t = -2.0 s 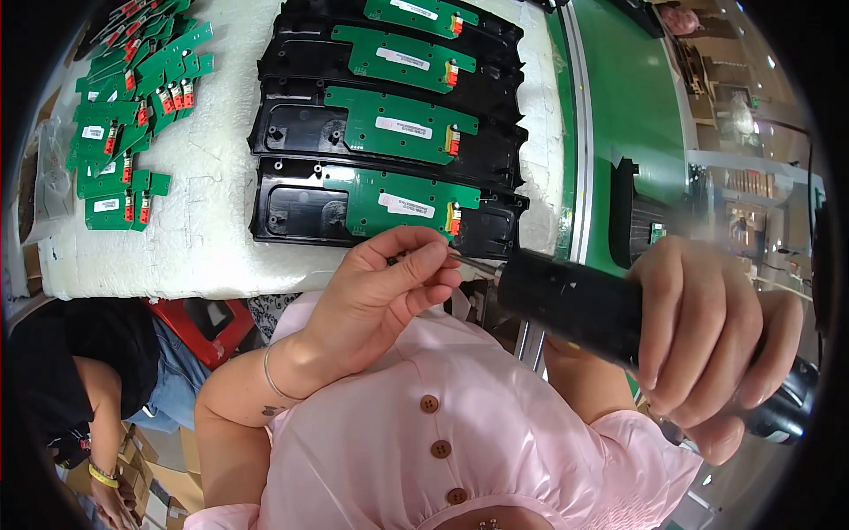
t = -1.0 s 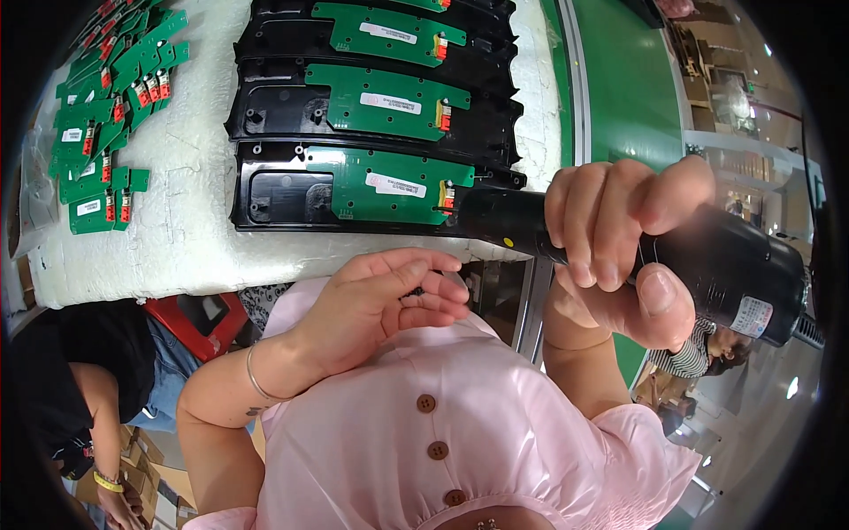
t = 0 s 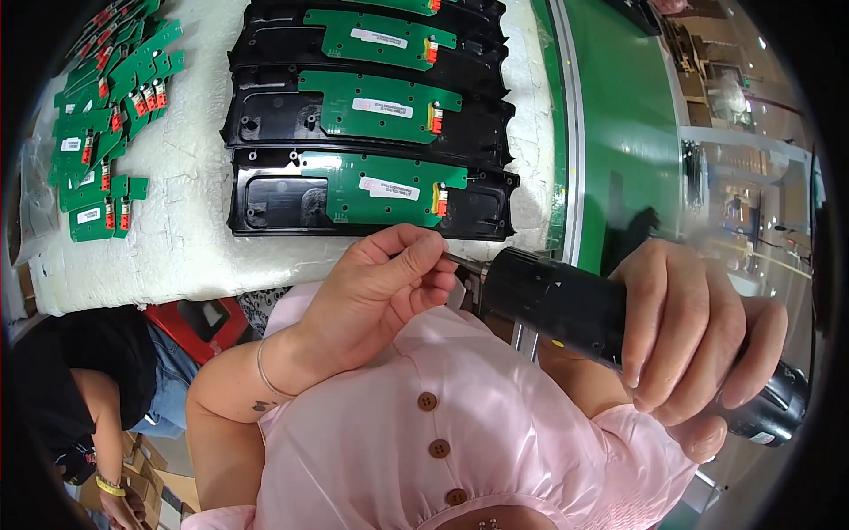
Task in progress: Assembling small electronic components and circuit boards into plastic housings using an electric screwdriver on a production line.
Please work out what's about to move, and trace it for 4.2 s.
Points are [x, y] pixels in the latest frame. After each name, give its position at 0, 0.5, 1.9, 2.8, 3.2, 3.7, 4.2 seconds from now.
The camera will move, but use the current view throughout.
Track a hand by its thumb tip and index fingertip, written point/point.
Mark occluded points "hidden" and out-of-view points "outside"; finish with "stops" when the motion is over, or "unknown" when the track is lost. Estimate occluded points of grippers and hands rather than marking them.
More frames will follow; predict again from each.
black electric screwdriver: [637, 334] [635, 341] [653, 71] [585, 57] [562, 55] stops
black housing with circuit board: [373, 195] [373, 195] [373, 195] [383, 203] [351, 135] [371, 146] [374, 102]
black housing with circuit board: [367, 113] [367, 113] [367, 113] [367, 113] [367, 113] [380, 166] [381, 124]
black housing with circuit board: [367, 44] [367, 44] [367, 44] [367, 44] [367, 44] [370, 39] outside
left hand: [420, 239]/[439, 244] [427, 234]/[441, 247] [326, 186]/[374, 192] unknown
right hand: [680, 452]/[724, 393] [672, 452]/[715, 402] [676, 54]/[644, 32] [468, 224]/[468, 155] [464, 147]/[464, 97] [410, 83]/[396, 33] [398, 6]/outside

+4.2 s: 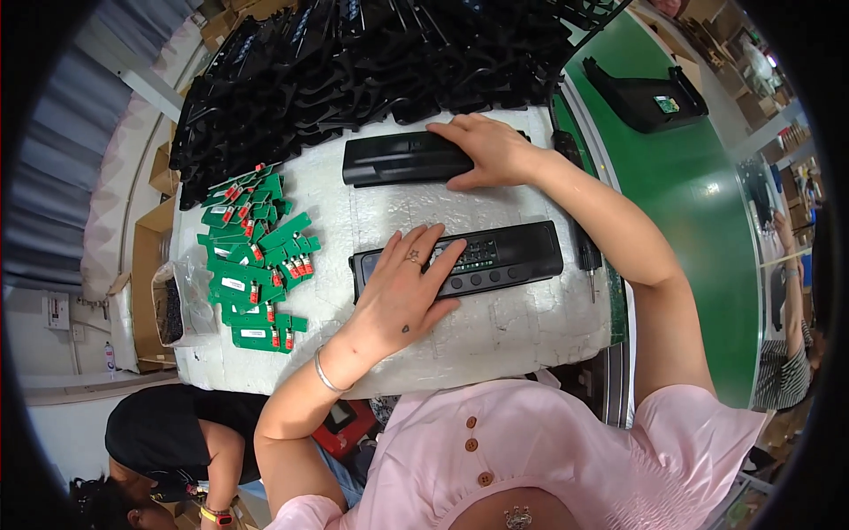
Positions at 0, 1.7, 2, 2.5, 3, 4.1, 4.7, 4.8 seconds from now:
black plastic housing with buttons: hidden hidden [196, 79] [418, 321] [469, 337] stops
black plastic housing with buttons: hidden hidden hidden [420, 283] [453, 264] [462, 292] [453, 294] [450, 296]
black plastic housing with buttons: hidden [243, 62] [208, 58] [420, 263] [450, 251] [444, 245] [433, 243] [433, 243]
left hand: [450, 303]/[457, 244] [242, 52]/[234, 63] [195, 55]/[193, 66] [411, 291]/[412, 266] [437, 326]/[441, 295] [461, 366]/[466, 314] [438, 350]/[406, 297] [435, 349]/[405, 294]
right hand: [456, 180]/[438, 126] [742, 320]/[748, 322] [758, 244]/[769, 225] [498, 233]/[482, 209] [494, 210]/[489, 203] [498, 236]/[495, 211] [497, 248]/[489, 196] [492, 267]/[476, 218]

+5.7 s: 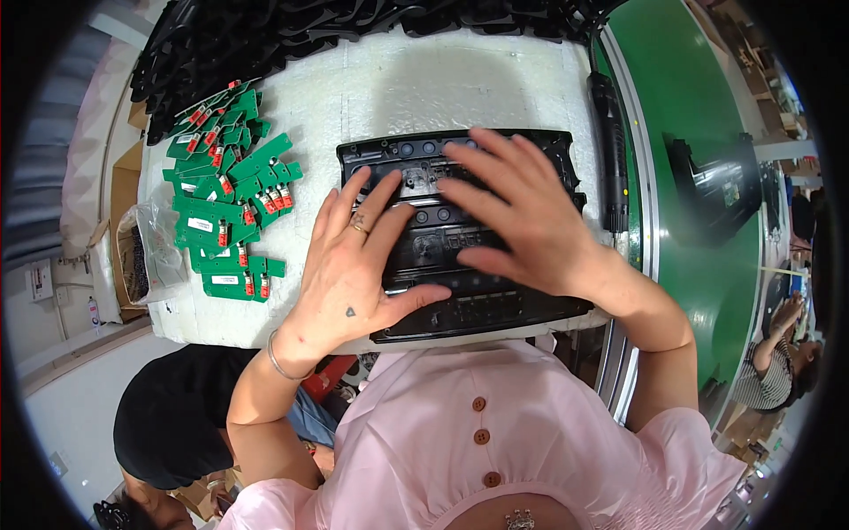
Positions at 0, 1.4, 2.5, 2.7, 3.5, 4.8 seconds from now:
black plastic housing with buttons: [455, 170] [463, 178] [475, 179] stops
black plastic housing with buttons: hidden hidden [163, 6] [163, 6] outside [501, 62]
left hand: [432, 286]/[404, 209] [420, 283]/[396, 190] [315, 128]/[290, 78] [131, 36]/[131, 42] outside [426, 132]/[464, 97]
right hand: [467, 252]/[457, 187] [578, 184]/[581, 142] [597, 164]/[601, 121] [610, 153]/[612, 105] [628, 160]/[634, 119] [587, 26]/[614, 34]

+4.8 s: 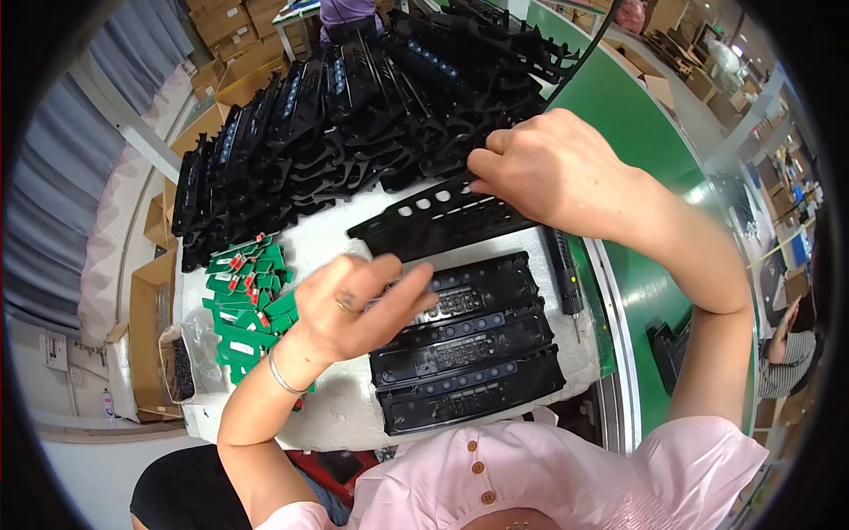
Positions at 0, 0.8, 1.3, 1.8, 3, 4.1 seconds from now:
black plastic housing with buttons: [444, 219] [479, 246] [474, 260] [460, 232] [459, 245] [414, 263]
left hand: [403, 281]/[419, 258] [423, 237]/[417, 222] [424, 252]/[421, 248] [411, 240]/[404, 242] [409, 234]/[398, 230] [389, 284]/[376, 246]
right hand: [490, 180]/[512, 173] [506, 211]/[527, 196] [510, 208]/[518, 185] [504, 198]/[514, 174] [485, 194]/[506, 173] [467, 236]/[461, 208]

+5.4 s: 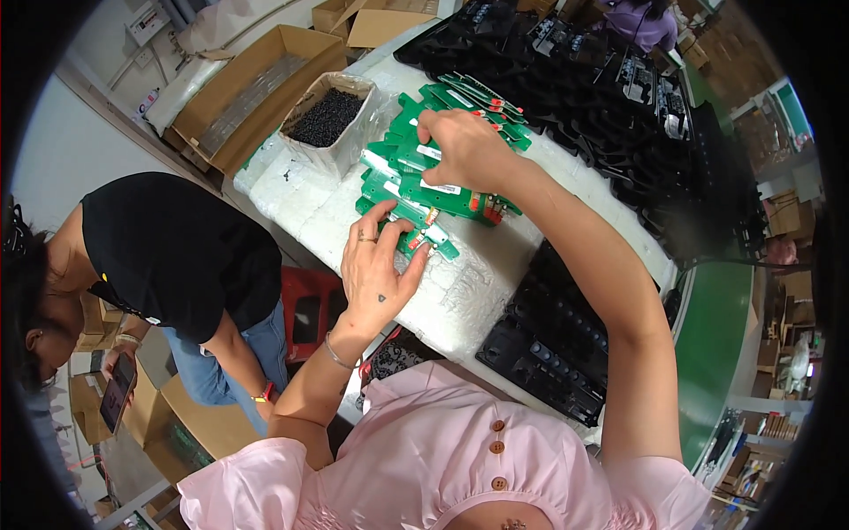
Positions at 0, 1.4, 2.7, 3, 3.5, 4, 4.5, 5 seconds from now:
green circuit board: hidden hidden [636, 201] [610, 257] [607, 256] [605, 257] [606, 258] [616, 259]
green circuit board: hidden hidden [551, 200] [538, 204] [530, 214] [531, 217] [531, 221] [568, 245]
left hand: [423, 248]/[409, 228] [352, 239]/[329, 215] [568, 205]/[568, 170] [552, 213]/[551, 178] [546, 221]/[546, 183] unknown
right hand: [434, 170]/[432, 133] [396, 223]/[396, 178] [651, 249]/[659, 218] [627, 289]/[633, 264] [626, 290]/[634, 272] [628, 288]/[632, 275] [629, 289]/[633, 277] [582, 293]/[603, 265]

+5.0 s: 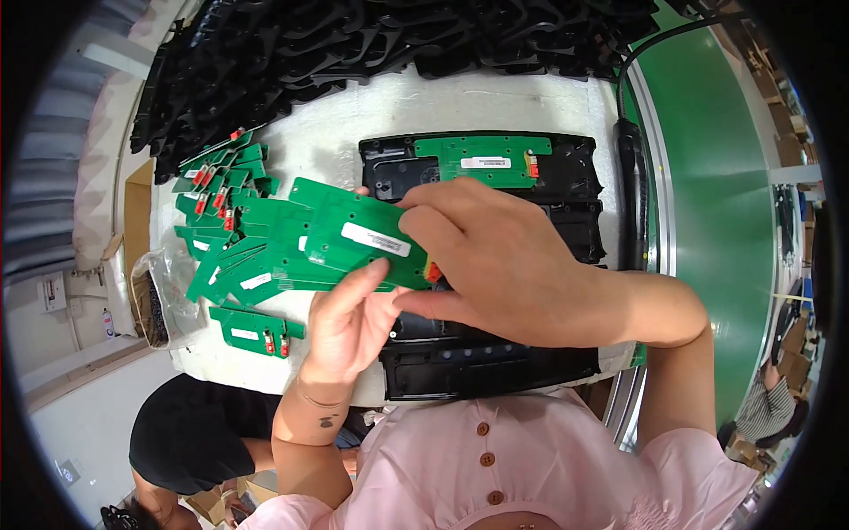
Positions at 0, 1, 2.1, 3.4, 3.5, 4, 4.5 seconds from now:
green circuit board: [371, 238] [481, 233] hidden [484, 233] stops
green circuit board: [302, 241] [300, 243] [370, 247] [490, 301] stops
green circuit board: hidden hidden [327, 293] [324, 271] [350, 284] [503, 348] [493, 356]
left hand: [374, 263]/[365, 195] [306, 236]/[324, 194] [336, 282]/[387, 213] [312, 253]/[367, 205] [330, 260]/[398, 212] [378, 351]/[343, 284] [438, 373]/[433, 356]
right hand: [428, 288]/[429, 231] [535, 260]/[529, 231] [446, 308]/[446, 260] [546, 323]/[542, 300] [531, 335]/[531, 304] [555, 374]/[555, 349] [541, 382]/[535, 358]

